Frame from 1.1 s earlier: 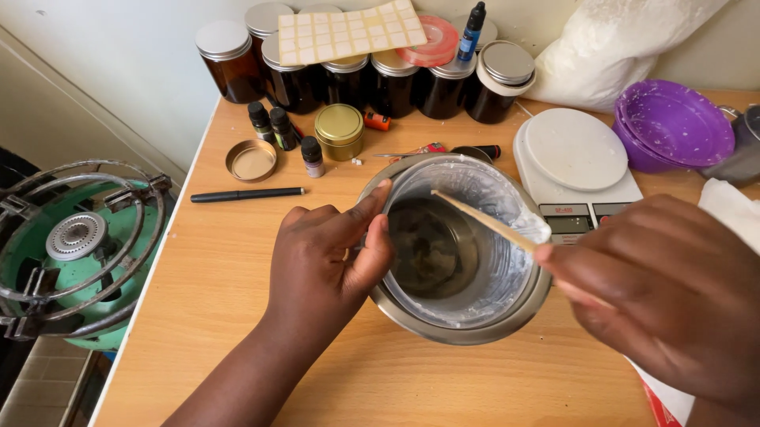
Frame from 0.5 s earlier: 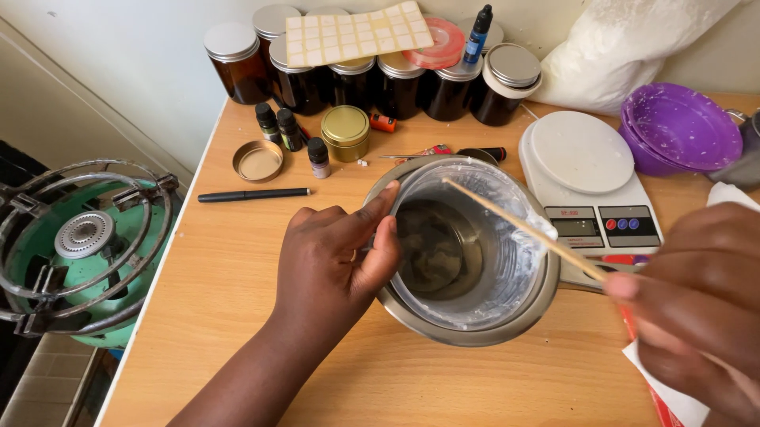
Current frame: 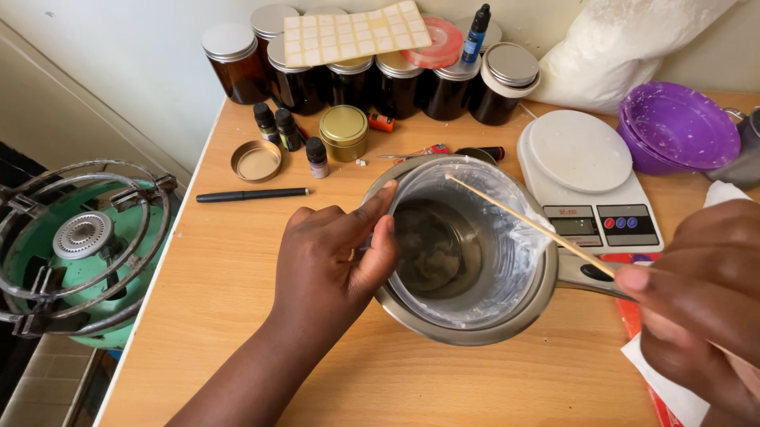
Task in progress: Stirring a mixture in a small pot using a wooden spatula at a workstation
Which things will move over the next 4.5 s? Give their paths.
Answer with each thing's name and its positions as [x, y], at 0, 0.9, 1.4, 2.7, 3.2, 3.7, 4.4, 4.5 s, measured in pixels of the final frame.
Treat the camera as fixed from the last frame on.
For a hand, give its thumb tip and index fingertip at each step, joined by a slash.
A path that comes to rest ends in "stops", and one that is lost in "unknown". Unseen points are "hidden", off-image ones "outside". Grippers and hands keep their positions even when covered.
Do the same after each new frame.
flat wooden stirring spatula: [558, 240] [519, 240] [489, 270] [509, 252] [494, 274] [494, 257] stops
translucent plastic measuring jug: [465, 243] [470, 257] stops
left hand: [386, 225]/[394, 190] [400, 239]/[410, 201] stops
right hand: [640, 313]/[609, 269] [541, 250]/[525, 226] [522, 273]/[498, 248] [531, 255]/[514, 236] [525, 271]/[499, 247] [534, 259]/[513, 233] [520, 288]/[513, 271] [515, 294]/[520, 274]

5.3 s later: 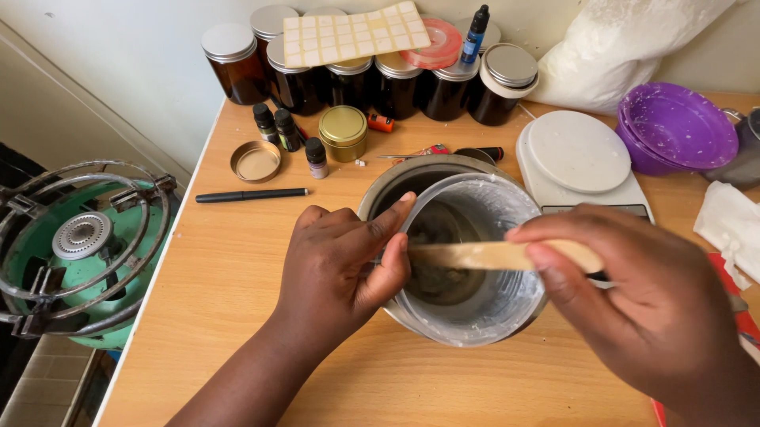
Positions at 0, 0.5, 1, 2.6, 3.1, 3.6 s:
flat wooden stirring spatula: [501, 255] [500, 265] [504, 245] [602, 218] [653, 167] [720, 100]
left hand: [401, 239]/[411, 199] [402, 240]/[412, 200] [402, 240]/[412, 200] [385, 233]/[397, 199] stops
right hand: [537, 254]/[517, 233] [523, 262]/[510, 248] [541, 252]/[522, 230] [725, 132]/[717, 141] unknown

